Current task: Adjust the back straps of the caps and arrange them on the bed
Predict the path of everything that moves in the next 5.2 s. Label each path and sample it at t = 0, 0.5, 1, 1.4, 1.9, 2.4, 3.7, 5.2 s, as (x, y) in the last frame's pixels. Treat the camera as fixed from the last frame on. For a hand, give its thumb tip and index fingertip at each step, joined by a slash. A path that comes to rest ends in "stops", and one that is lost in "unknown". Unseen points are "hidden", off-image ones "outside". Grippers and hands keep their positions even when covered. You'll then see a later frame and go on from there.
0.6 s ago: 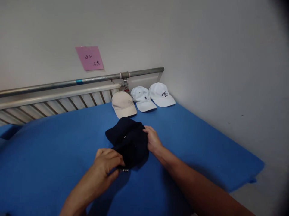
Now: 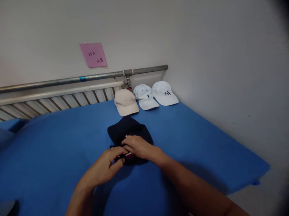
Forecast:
dark navy baseball cap: (130, 137) (130, 142) stops
left hand: (124, 158)/(131, 158) (121, 148)/(122, 145) (116, 145)/(118, 143) (117, 146)/(119, 144) (117, 148)/(120, 145) (118, 150)/(121, 148) (120, 151)/(122, 150) (121, 148)/(122, 146)
right hand: (125, 147)/(121, 147) (131, 135)/(131, 132) (130, 139)/(132, 139) (129, 142)/(132, 142) (130, 142)/(132, 143) (130, 146)/(131, 146) (129, 149)/(130, 149) (127, 149)/(128, 149)

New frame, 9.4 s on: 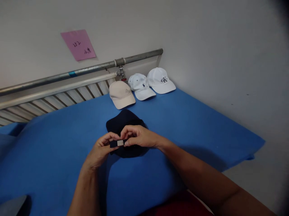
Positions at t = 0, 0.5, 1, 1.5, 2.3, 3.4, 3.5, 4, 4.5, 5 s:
dark navy baseball cap: (127, 134) (127, 134) (127, 134) (125, 135) (126, 136) (125, 137) (125, 137) (125, 136) (122, 149) (125, 148)
left hand: (120, 146)/(118, 139) (119, 146)/(118, 139) (120, 147)/(118, 140) (121, 147)/(119, 142) (115, 135)/(120, 140) (122, 149)/(121, 150) (122, 148)/(120, 151) (113, 140)/(118, 144) (106, 147)/(107, 148) (117, 145)/(118, 146)
right hand: (126, 144)/(123, 138) (126, 143)/(122, 138) (127, 142)/(123, 138) (124, 145)/(122, 141) (128, 142)/(124, 139) (122, 147)/(122, 145) (122, 147)/(122, 145) (125, 138)/(124, 136) (123, 141)/(117, 140) (123, 147)/(115, 144)

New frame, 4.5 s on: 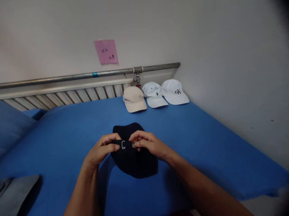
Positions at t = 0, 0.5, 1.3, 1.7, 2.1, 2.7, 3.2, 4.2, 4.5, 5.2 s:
dark navy baseball cap: (134, 151) (136, 151) (137, 147) (137, 147) (137, 147) (137, 148) (138, 148) (137, 146) (138, 147) (140, 147)
left hand: (119, 146)/(119, 147) (129, 147)/(128, 147) (128, 140)/(126, 136) (132, 141)/(128, 137) (134, 143)/(130, 138) (134, 143)/(130, 139) (133, 142)/(129, 138) (132, 139)/(128, 137) (132, 141)/(128, 137) (134, 148)/(133, 146)
right hand: (135, 143)/(130, 141) (135, 149)/(128, 145) (134, 143)/(132, 142) (136, 142)/(138, 144) (138, 144)/(141, 147) (139, 143)/(138, 146) (136, 144)/(134, 141) (135, 142)/(134, 142) (138, 142)/(133, 136) (142, 145)/(139, 141)

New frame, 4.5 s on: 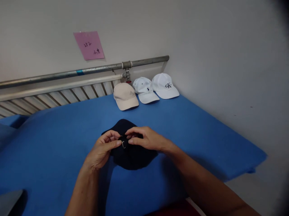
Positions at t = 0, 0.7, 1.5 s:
left hand: (123, 141)/(119, 137) (126, 148)/(125, 145) (118, 154)/(119, 155)
right hand: (129, 141)/(125, 135) (134, 143)/(131, 140) (146, 146)/(140, 143)

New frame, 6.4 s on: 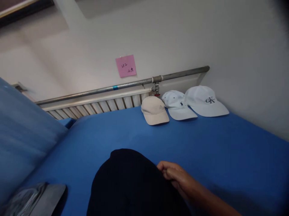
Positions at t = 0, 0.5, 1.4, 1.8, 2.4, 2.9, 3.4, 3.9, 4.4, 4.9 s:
dark navy baseball cap: (133, 189) (142, 191) (153, 165) (152, 171) (156, 172) (157, 173) (155, 174) (156, 174) (160, 163) (172, 150)
right hand: (164, 176)/(161, 176) (166, 169)/(162, 165) (171, 157)/(172, 154) (173, 147)/(172, 150) (172, 144)/(172, 147) (170, 145)/(170, 147) (170, 145)/(169, 148) (170, 146)/(169, 148) (175, 143)/(175, 143) (186, 138)/(187, 137)

